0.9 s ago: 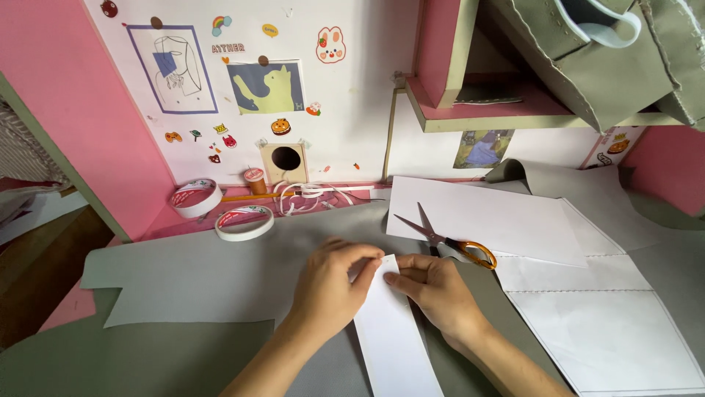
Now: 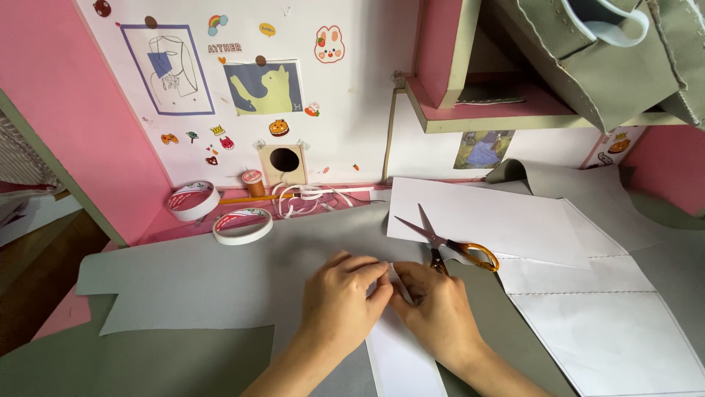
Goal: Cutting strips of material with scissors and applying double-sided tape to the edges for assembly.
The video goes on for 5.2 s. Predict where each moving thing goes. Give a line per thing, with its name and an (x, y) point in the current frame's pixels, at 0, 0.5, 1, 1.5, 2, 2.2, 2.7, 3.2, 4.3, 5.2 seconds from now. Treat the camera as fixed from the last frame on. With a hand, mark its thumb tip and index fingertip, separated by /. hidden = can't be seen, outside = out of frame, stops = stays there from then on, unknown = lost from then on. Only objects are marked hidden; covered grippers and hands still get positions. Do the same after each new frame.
white paper strip with taped edges: (401, 346) (397, 347) (399, 346) (405, 336) (406, 342) (408, 344) (409, 333) (410, 332) (410, 345) (403, 337)
left hand: (377, 275)/(385, 271) (382, 275)/(384, 277) (377, 278)/(381, 275) (371, 258)/(377, 256) (385, 268)/(391, 263) (383, 267)/(383, 265) (358, 253)/(358, 254) (341, 251)/(348, 255) (383, 269)/(385, 261) (381, 267)/(385, 266)
right hand: (398, 294)/(389, 278) (396, 288)/(387, 275) (390, 292)/(385, 272) (392, 282)/(394, 262) (391, 284)/(385, 273) (393, 288)/(390, 281) (396, 272)/(394, 261) (401, 266)/(398, 272) (396, 272)/(385, 276) (390, 276)/(388, 262)

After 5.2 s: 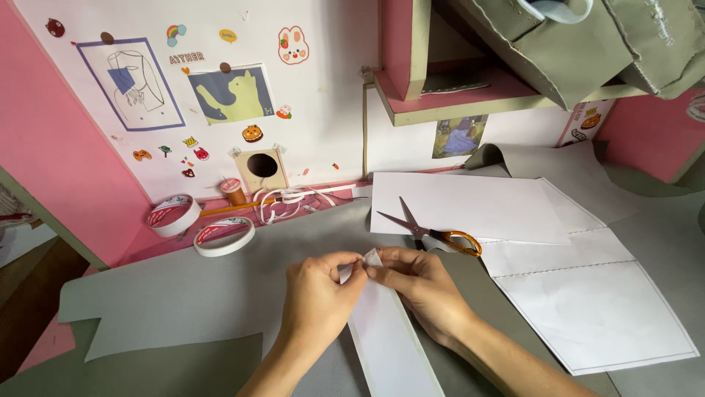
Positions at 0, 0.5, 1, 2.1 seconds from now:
left hand: (360, 266)/(365, 265) (366, 268)/(370, 270) (368, 267)/(372, 268) (314, 233)/(312, 226)
right hand: (369, 275)/(366, 261) (375, 265)/(370, 253) (375, 266)/(368, 257) (382, 269)/(381, 239)

